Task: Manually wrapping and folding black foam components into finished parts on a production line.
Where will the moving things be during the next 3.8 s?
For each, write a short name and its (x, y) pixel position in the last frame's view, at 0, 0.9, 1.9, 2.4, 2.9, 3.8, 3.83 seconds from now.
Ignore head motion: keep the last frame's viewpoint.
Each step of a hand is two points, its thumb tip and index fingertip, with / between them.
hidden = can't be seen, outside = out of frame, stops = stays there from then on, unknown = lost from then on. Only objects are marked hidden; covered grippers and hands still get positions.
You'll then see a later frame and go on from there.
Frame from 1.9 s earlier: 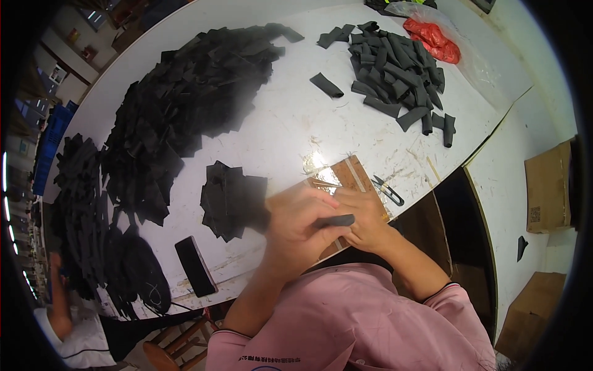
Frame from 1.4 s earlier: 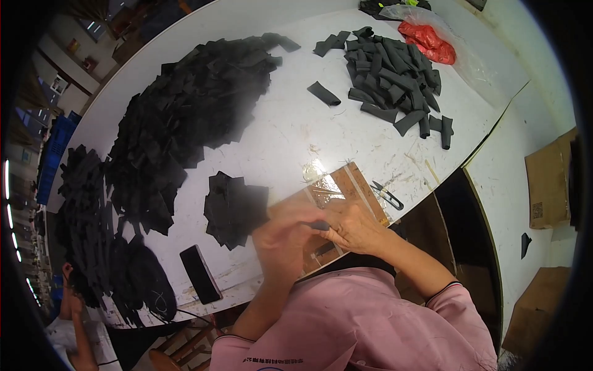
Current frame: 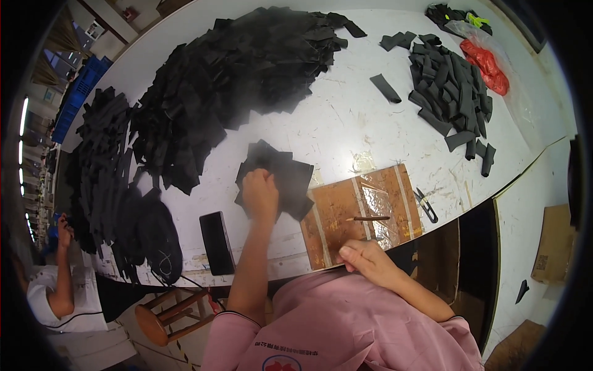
black foam sleeve: hidden (322, 227) (349, 246) (350, 254) (350, 246) (336, 225) (343, 230)
left hand: (272, 178)/(267, 178) (333, 239)/(343, 233) (329, 239)/(331, 238) (328, 250)/(332, 249) (331, 250)/(336, 248) (335, 240)/(330, 230) (332, 239)/(328, 229)
right hand: (345, 248)/(345, 262) (339, 241)/(340, 224) (346, 257)/(352, 251) (355, 254)/(358, 250) (358, 257)/(360, 249) (348, 246)/(349, 248) (347, 246)/(348, 249)

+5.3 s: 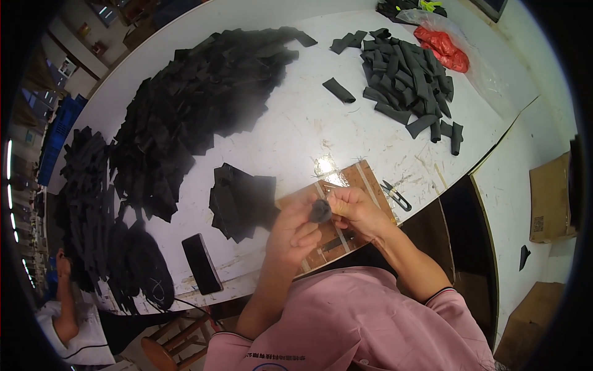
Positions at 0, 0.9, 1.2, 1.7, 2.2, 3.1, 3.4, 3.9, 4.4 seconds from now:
black foam sleeve: (320, 211) (342, 220) (336, 224) (312, 218) (318, 217) (387, 96) hidden hidden hidden
black foam sleeve: hidden hidden hidden hidden hidden hidden hidden (257, 197) (318, 265)
left hand: (307, 212)/(314, 198) (344, 230)/(344, 218) (344, 225)/(341, 220) (283, 212)/(291, 214) (308, 215)/(311, 207) (276, 208)/(271, 201) (279, 214)/(269, 210) (256, 212)/(252, 204) (299, 259)/(305, 249)
right hand: (328, 201)/(327, 212) (330, 230)/(335, 221) (329, 231)/(335, 225) (325, 232)/(341, 227) (325, 229)/(341, 227) (381, 132)/(361, 160) (337, 236)/(337, 251) (307, 255)/(316, 257) (322, 259)/(325, 258)

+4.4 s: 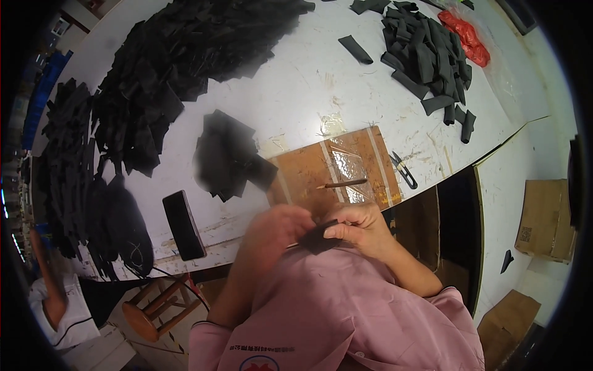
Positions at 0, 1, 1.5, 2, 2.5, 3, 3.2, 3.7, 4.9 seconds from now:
black foam sleeve: (320, 237) (321, 220) (321, 205) (321, 215) (324, 214) (327, 233) (337, 228) (330, 182) (351, 190)
left hand: (299, 230)/(306, 217) (317, 225)/(317, 224) (304, 217)/(296, 212) (309, 239)/(302, 225) (306, 224)/(303, 206) (323, 231)/(325, 215) (334, 222)/(332, 208) (314, 175)/(327, 156) (359, 202)/(359, 193)
right hand: (326, 231)/(329, 231) (322, 231)/(329, 221) (324, 220)/(325, 212) (326, 224)/(327, 219) (327, 216)/(327, 224) (343, 222)/(344, 221) (359, 214)/(363, 210) (346, 173)/(346, 188) (342, 199)/(348, 193)

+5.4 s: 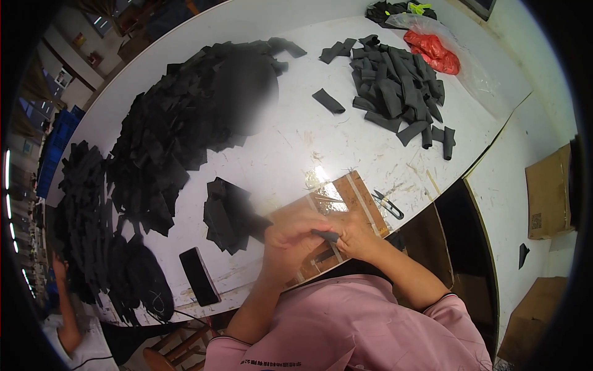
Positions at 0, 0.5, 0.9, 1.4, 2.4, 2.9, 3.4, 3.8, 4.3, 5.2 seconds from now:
black foam sleeve: (325, 236) (303, 236) (334, 206) (354, 184) (390, 139) stops
black foam sleeve: hidden hidden hidden (217, 189) (294, 245) (304, 238) (316, 236) (329, 254) (311, 247) (308, 238)
left hand: (323, 240)/(326, 227) (279, 235)/(284, 229) (257, 212)/(257, 208) (209, 187)/(208, 186) (284, 252)/(283, 249) (298, 247)/(294, 246) (308, 246)/(307, 240) (322, 260)/(323, 249) (301, 237)/(304, 230) (299, 234)/(300, 222)
right hand: (320, 235)/(325, 231) (313, 239)/(328, 234) (330, 219)/(338, 223) (313, 264)/(315, 269) (307, 260)/(314, 246) (315, 250)/(311, 242) (322, 246)/(320, 249) (336, 244)/(334, 249) (323, 225)/(326, 232) (311, 220)/(312, 228)

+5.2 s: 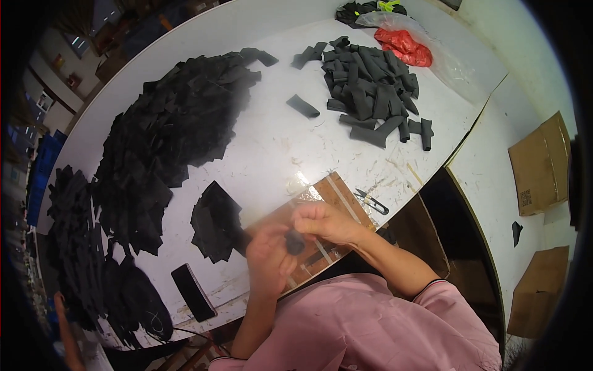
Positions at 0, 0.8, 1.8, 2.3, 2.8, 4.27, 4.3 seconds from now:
black foam sleeve: (295, 242) (295, 242) (310, 236) (290, 239) (315, 231) (329, 132) (329, 132)
left hand: (285, 238)/(286, 226) (293, 242)/(286, 236) (312, 236)/(308, 228) (265, 239)/(269, 233) (295, 234)/(291, 231) (235, 262)/(245, 262) (234, 261)/(245, 261)
right hand: (296, 224)/(298, 232) (304, 241)/(316, 233) (305, 241)/(310, 234) (301, 244)/(313, 235) (304, 240)/(319, 238) (256, 272)/(262, 265) (258, 270)/(264, 264)

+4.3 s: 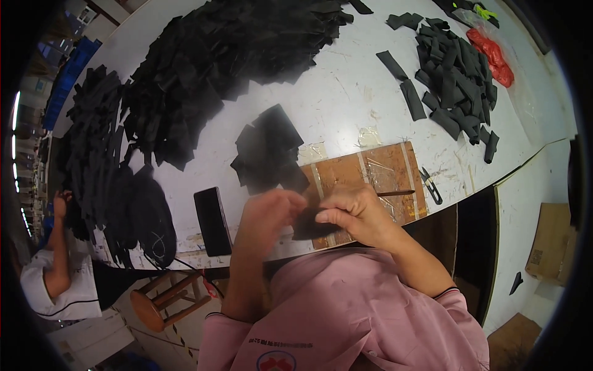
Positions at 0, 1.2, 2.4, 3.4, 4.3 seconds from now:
black foam sleeve: (312, 223) (318, 212) (341, 251) (366, 191) (372, 190)
left hand: (288, 202)/(298, 205) (314, 223)/(311, 217) (344, 248)/(352, 228) (351, 181)/(361, 163) (387, 198)/(390, 186)
right hand: (316, 221)/(322, 215) (321, 219)/(324, 209) (354, 226)/(350, 228) (385, 177)/(379, 189) (374, 203)/(383, 194)

